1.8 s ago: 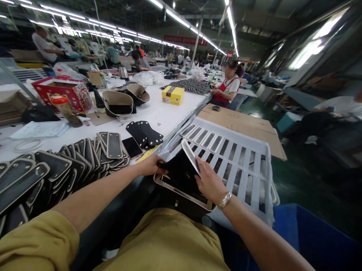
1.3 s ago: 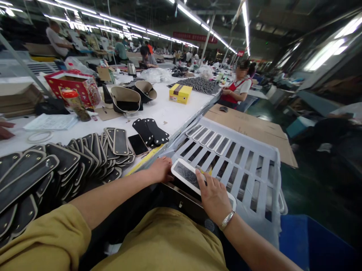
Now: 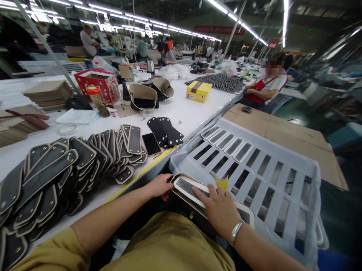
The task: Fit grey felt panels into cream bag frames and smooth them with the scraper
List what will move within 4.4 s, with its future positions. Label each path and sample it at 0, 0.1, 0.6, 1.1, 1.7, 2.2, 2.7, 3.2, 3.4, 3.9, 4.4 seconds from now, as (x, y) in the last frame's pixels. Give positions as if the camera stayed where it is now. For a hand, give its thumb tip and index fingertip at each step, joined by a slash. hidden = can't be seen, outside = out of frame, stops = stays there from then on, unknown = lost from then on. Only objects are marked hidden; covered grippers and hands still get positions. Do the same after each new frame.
black lining with cream-edged grey felt panel: (208, 198) (207, 199) (208, 203) (208, 202) (209, 208) (210, 208) (209, 206) (208, 205) (208, 205) (203, 203) (205, 203)
left hand: (174, 187)/(178, 181) (173, 187)/(178, 180) (173, 185)/(179, 181) (179, 182)/(181, 174) (183, 205)/(190, 196) (186, 204)/(195, 203) (183, 207)/(183, 207) (186, 207)/(185, 209) (191, 214)/(192, 210) (214, 235)/(211, 228) (216, 243)/(222, 236)
right hand: (209, 201)/(194, 187) (207, 201)/(194, 188) (204, 201)/(194, 189) (198, 201)/(192, 188) (220, 204)/(223, 201) (211, 199)/(202, 189) (227, 215)/(224, 209) (227, 216)/(222, 211) (226, 213)/(222, 207) stops

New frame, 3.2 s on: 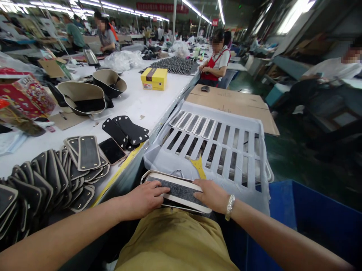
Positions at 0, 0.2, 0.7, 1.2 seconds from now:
left hand: (159, 203)/(159, 205) (164, 207)/(165, 203) (189, 217)/(186, 211) (191, 223)/(196, 214)

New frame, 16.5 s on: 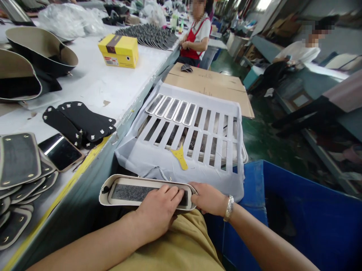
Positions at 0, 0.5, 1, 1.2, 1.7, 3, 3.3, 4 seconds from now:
left hand: (176, 212)/(184, 193) (177, 205)/(185, 195) (175, 212)/(186, 197) (170, 210)/(181, 195) stops
right hand: (194, 197)/(186, 196) (193, 192)/(195, 201) (195, 203)/(199, 214) (196, 206)/(200, 217) (189, 197)/(193, 210) (190, 196)/(191, 203) unknown

